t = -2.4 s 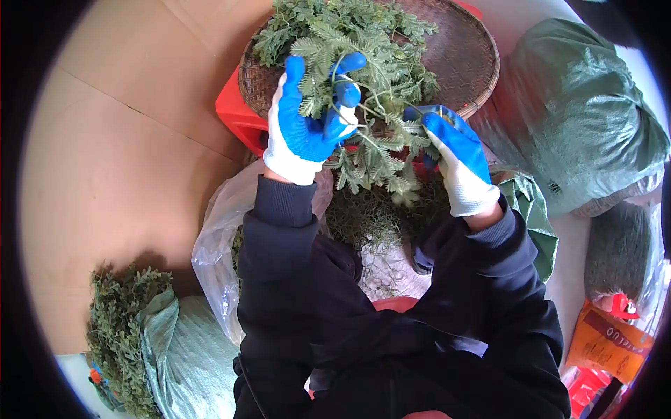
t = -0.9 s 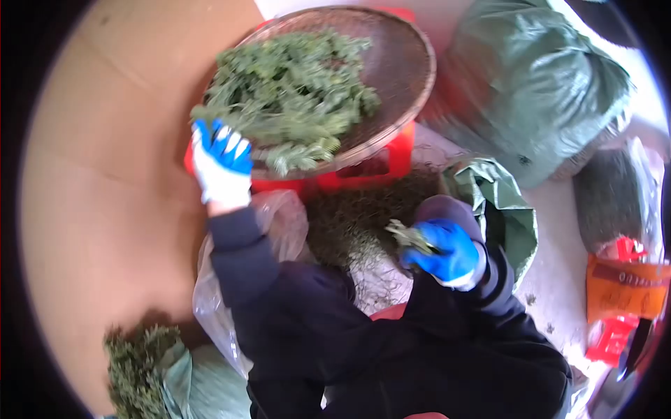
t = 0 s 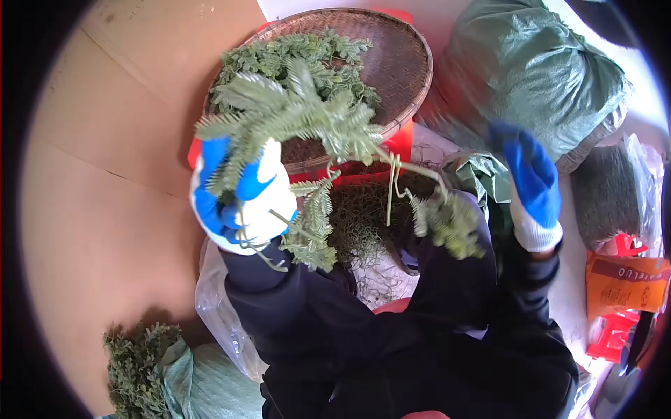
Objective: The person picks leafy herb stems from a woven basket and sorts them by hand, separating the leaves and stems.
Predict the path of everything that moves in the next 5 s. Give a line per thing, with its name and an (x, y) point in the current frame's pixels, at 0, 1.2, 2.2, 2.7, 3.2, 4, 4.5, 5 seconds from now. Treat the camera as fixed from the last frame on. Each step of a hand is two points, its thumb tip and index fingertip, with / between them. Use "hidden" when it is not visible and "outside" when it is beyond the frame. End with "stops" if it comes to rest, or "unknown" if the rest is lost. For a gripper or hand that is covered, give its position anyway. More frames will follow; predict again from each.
branching leafy herb stem: (309, 136) (300, 149) (297, 175) (297, 214) (308, 168) (337, 145) (334, 147) (243, 153)
left hand: (200, 138)/(239, 170) (219, 134)/(238, 154) (232, 184)/(246, 194) (206, 193)/(219, 217) (233, 190)/(239, 202) (247, 147)/(259, 179) (243, 135)/(249, 154) (200, 162)/(200, 177)
right hand: (515, 144)/(498, 135) (465, 194)/(431, 213) (381, 226)/(358, 183) (403, 233)/(365, 181) (376, 208)/(351, 188) (452, 132)/(423, 108) (449, 143)/(438, 150) (494, 199)/(486, 230)

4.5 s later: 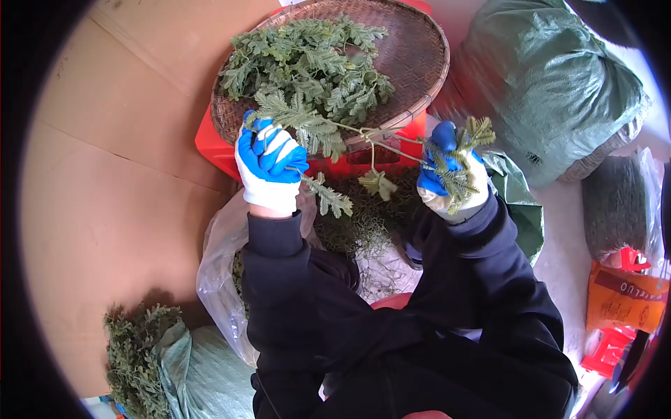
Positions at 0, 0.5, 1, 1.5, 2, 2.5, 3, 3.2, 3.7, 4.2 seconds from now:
branching leafy herb stem: (341, 136) (245, 139) (323, 132) (410, 165) (382, 163) (357, 180) (354, 178) (350, 176) (342, 181) (307, 137)
small tuft of herb leaves: hidden hidden hidden hidden hidden hidden hidden hidden (392, 231) (491, 182)
left hand: (247, 120)/(253, 140) (204, 146)/(203, 162) (268, 109)/(304, 119) (398, 153)/(394, 161) (360, 140)/(357, 155) (352, 140)/(353, 158) (329, 131)/(351, 150) (316, 120)/(336, 142) (307, 117)/(314, 128) (259, 118)/(286, 125)
right hand: (464, 140)/(451, 146) (507, 204)/(495, 236) (449, 139)/(434, 145) (452, 147)/(438, 145) (431, 150)/(411, 142) (421, 170)/(453, 114) (368, 211)/(368, 182) (367, 214)/(361, 198) (387, 227)/(377, 236) (496, 179)/(491, 170)

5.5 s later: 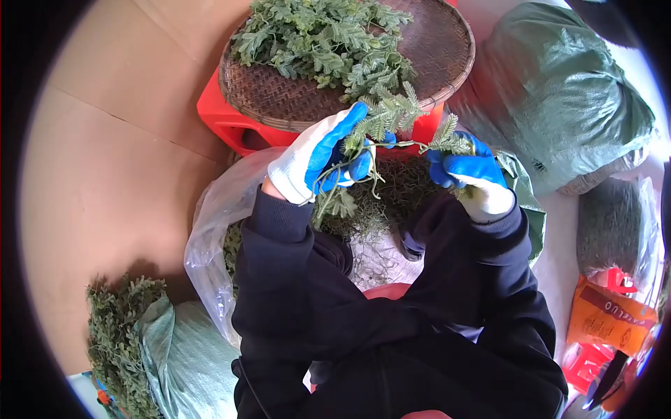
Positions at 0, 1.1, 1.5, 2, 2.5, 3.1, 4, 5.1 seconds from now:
branching leafy herb stem: (383, 136) (386, 173) (381, 155) (373, 172) (362, 186) (362, 180) (301, 139) (329, 128)
bunch of feathery herb leaves: hidden (476, 118) (505, 121) (493, 162) (419, 218) (443, 192) (437, 217) (385, 197)
left hand: (345, 105)/(379, 131) (385, 114)/(422, 159) (381, 124)/(410, 159) (385, 141)/(396, 178) (379, 135)/(389, 175) (393, 139)/(395, 174) (282, 83)/(306, 89) (311, 98)/(331, 96)
right hand: (451, 163)/(432, 147) (501, 125)/(490, 122) (527, 127)/(515, 115) (502, 148)/(484, 103) (422, 237)/(392, 173) (467, 178)/(424, 164) (443, 221)/(427, 200) (378, 214)/(361, 161)

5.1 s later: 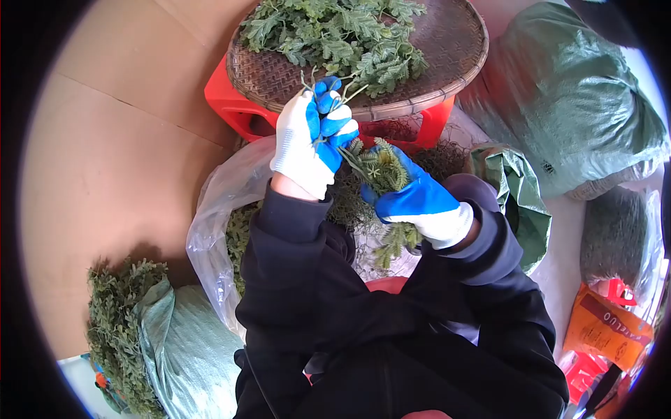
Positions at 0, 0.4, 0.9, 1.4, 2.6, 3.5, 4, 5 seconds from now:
branching leafy herb stem: (333, 115) (331, 128) (382, 157) hidden hidden hidden hidden hidden
bunch of feathery herb leaves: (388, 189) (422, 192) (469, 176) (476, 164) hidden hidden hidden hidden
leafy herb sprig: hidden hidden hidden hidden (343, 82) (383, 62) (332, 59) (368, 91)
left hand: (316, 84)/(336, 82) (319, 73)/(345, 83) (354, 106)/(381, 107) (401, 166)/(402, 143) (240, 275)/(210, 264) (371, 84)/(376, 77) (327, 65)/(335, 49) (354, 108)/(346, 62)
right hand: (379, 205)/(365, 150) (418, 225)/(405, 154) (488, 180)/(459, 139) (507, 161)/(477, 133) (418, 227)/(385, 195) (390, 218)/(375, 205) (424, 95)/(396, 86) (426, 85)/(412, 110)

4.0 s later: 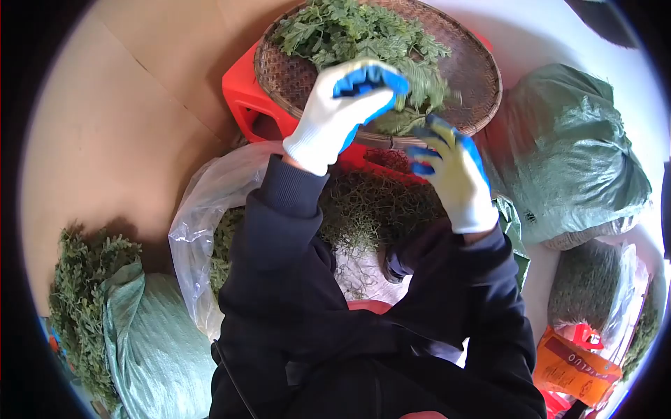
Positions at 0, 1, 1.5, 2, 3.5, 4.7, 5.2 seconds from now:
leafy herb sprig: (411, 94) (422, 129) (425, 125) (427, 142) (403, 181) (409, 141) (445, 140)
left hand: (390, 94)/(400, 82) (391, 136)/(397, 94) (378, 132)/(387, 143) (356, 142)/(350, 145) (367, 95)/(381, 96) (361, 94)/(359, 77) (429, 174)/(421, 106)
right hand: (457, 141)/(430, 126) (464, 133)/(448, 152) (514, 130)/(492, 116) (457, 154)/(442, 154) (420, 191)/(401, 164) (442, 135)/(440, 119) (459, 134)/(456, 127)

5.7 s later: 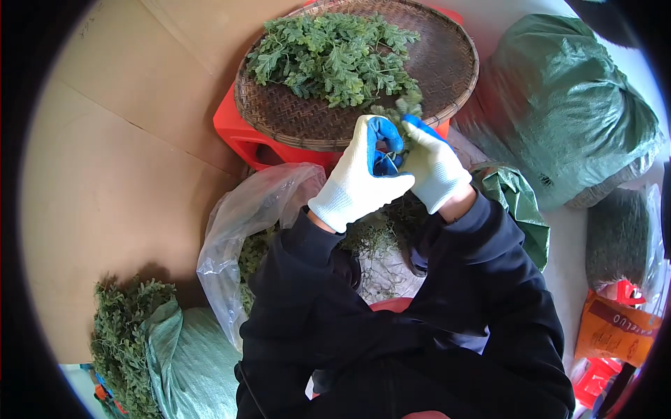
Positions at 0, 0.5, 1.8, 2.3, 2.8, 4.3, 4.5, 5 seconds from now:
leafy herb sprig: (398, 131) (400, 138) hidden hidden (392, 216) (413, 242) (420, 241) (428, 200)
small tuft of herb leaves: hidden hidden (455, 134) (530, 205) hidden hidden hidden hidden
left hand: (408, 182)/(394, 135) (398, 181)/(388, 178) (407, 196)/(407, 190) (370, 200)/(365, 198) (410, 171)/(418, 187) (399, 221)/(390, 201) (394, 224)/(357, 227) (382, 213)/(380, 155)
right hand: (407, 124)/(395, 119) (407, 137)/(394, 114) (431, 141)/(453, 115) (542, 198)/(532, 187) (498, 265)/(501, 249) (395, 255)/(380, 241) (408, 259)/(398, 252) (432, 182)/(421, 172)

